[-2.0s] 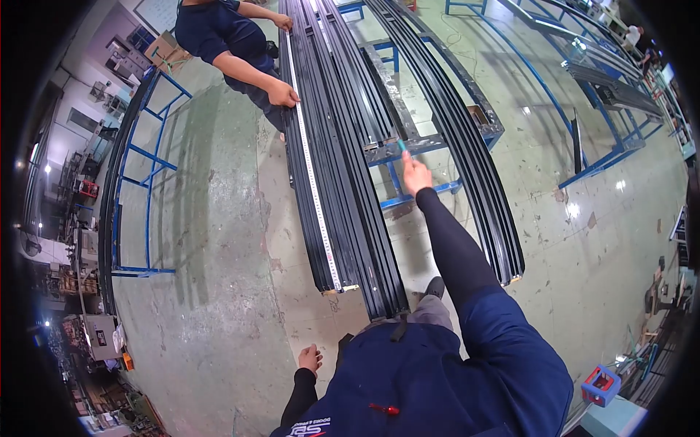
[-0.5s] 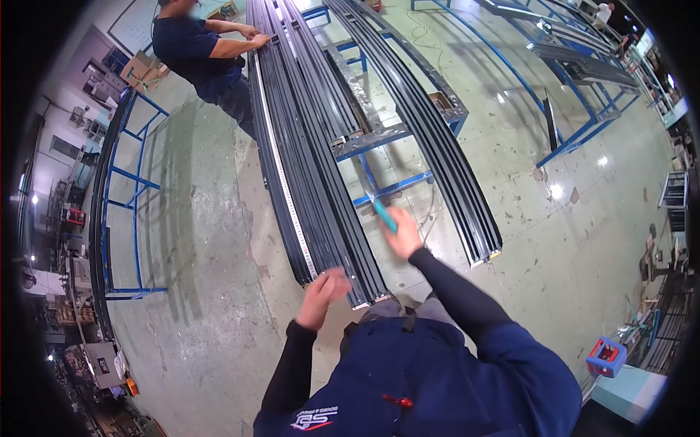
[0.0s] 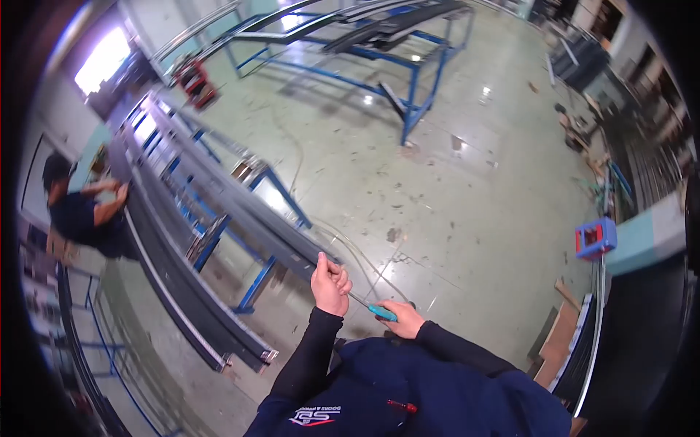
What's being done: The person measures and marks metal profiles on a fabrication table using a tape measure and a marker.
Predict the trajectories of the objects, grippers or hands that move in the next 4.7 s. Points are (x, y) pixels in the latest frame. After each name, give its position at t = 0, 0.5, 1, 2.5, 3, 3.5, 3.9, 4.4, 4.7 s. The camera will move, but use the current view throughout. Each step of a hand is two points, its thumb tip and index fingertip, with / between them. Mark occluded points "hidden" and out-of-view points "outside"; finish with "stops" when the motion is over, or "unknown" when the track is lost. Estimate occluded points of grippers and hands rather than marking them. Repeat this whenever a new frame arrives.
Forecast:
teal air blow gun: (380, 311) (458, 232) (376, 120) (223, 59) (201, 55) (194, 51) (187, 55) (187, 61) (187, 61)
left hand: (322, 255)/(333, 272) (447, 200)/(448, 198) (351, 109)/(349, 107) (203, 61)/(209, 60) (183, 83)/(186, 85) (169, 81)/(172, 82) (171, 89)/(173, 88) (178, 82)/(179, 82) (170, 77)/(171, 77)
right hand: (379, 319)/(377, 307) (449, 243)/(447, 247) (375, 128)/(377, 134) (222, 55)/(222, 55) (200, 51)/(202, 51) (192, 50)/(194, 49) (186, 54)/(188, 53) stops

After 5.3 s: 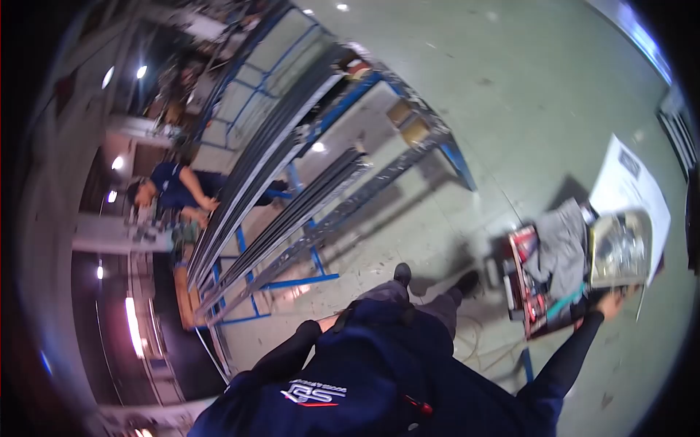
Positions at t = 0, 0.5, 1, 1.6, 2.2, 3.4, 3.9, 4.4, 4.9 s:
left hand: (348, 327)/(356, 315) (357, 298)/(357, 291) (380, 229)/(382, 226) (402, 119)/(406, 118) (452, 48)/(451, 52) outside outside/(359, 1) outside outside
right hand: (617, 293)/(619, 292) (521, 220)/(512, 215) (215, 8)/(186, 112) outside unknown

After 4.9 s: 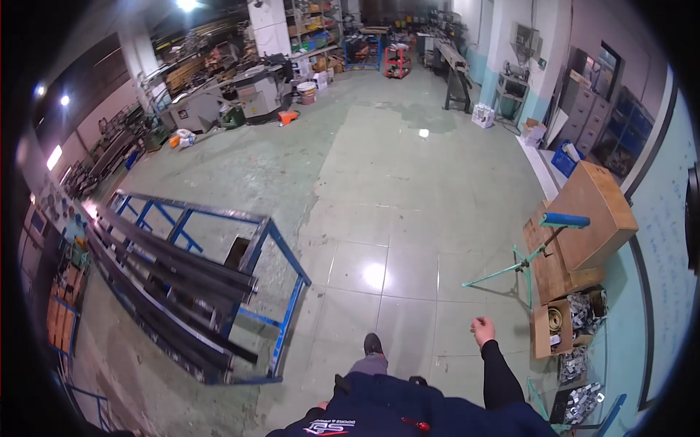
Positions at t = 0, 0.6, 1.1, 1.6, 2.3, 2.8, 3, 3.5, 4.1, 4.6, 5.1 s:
left hand: (337, 400)/(330, 403) (367, 183)/(364, 189) (370, 150)/(365, 156) (372, 94)/(371, 97) (361, 79)/(359, 82) (364, 65)/(363, 67) (363, 68)/(362, 70) (353, 55)/(352, 57) (348, 57)/(348, 59) (329, 48)/(329, 49) (327, 48)/(328, 49)
right hand: (473, 321)/(473, 324) (446, 197)/(441, 208) (425, 125)/(429, 131) (418, 109)/(422, 115) (401, 81)/(403, 83) (391, 62)/(394, 64) (383, 49)/(384, 50) (382, 60)/(384, 62) (352, 36)/(352, 36) (337, 41)/(338, 42) (324, 31)/(325, 31)

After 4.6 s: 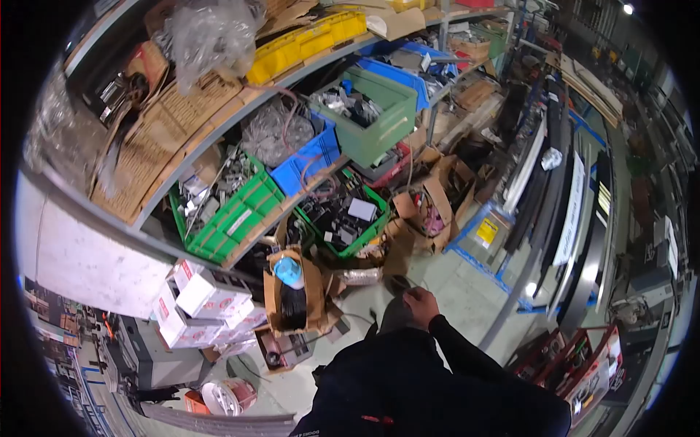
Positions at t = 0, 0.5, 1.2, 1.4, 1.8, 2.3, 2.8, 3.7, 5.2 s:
white profile offcut with printed film: (435, 57) (434, 41) (365, 110) (309, 215) outside hidden hidden hidden hidden
left hand: (334, 302)/(337, 305) (339, 272)/(342, 278) (344, 320)/(343, 321) (292, 271)/(292, 262) outside outside unknown
right hand: (406, 292)/(407, 294) (414, 63)/(420, 64) (404, 119)/(402, 123) (352, 231)/(351, 236) (254, 414)/(247, 413) outside unknown

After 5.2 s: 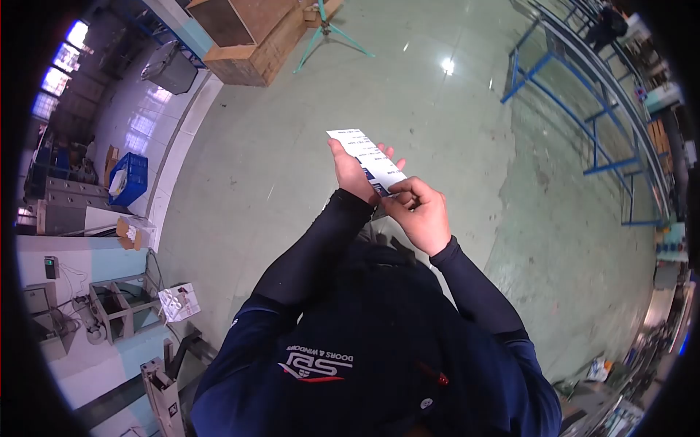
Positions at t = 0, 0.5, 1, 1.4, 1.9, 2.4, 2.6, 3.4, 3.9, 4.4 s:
white profile offcut with printed film: (367, 162) (448, 18) outside outside outside outside outside outside outside hidden
left hand: (330, 142)/(367, 138) (424, 8)/(445, 17) outside outside outside outside outside outside outside outside
right hand: (388, 203)/(394, 194) (459, 31)/(462, 29) outside outside outside outside outside outside outside (553, 6)/(553, 9)

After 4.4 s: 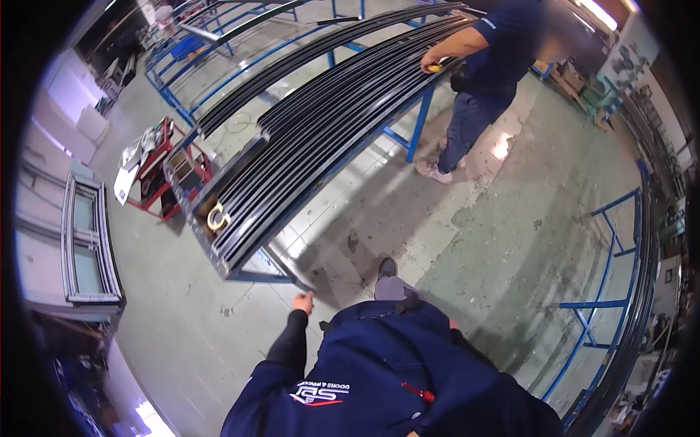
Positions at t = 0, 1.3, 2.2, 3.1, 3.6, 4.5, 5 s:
white profile offcut with printed film: hidden (445, 140) (453, 97) (350, 63) (315, 78) (302, 92) (302, 92)
left hand: (312, 291)/(309, 294) (375, 176)/(369, 182) (395, 142)/(391, 152) (340, 91)/(341, 95) (311, 77)/(307, 79) (346, 78)/(340, 78) (403, 98)/(393, 87)
right hand: (439, 320)/(442, 321) (447, 140)/(449, 141) (423, 67)/(420, 70) (369, 61)/(371, 62) (363, 69)/(361, 61) (431, 117)/(435, 121) (424, 75)/(426, 63)

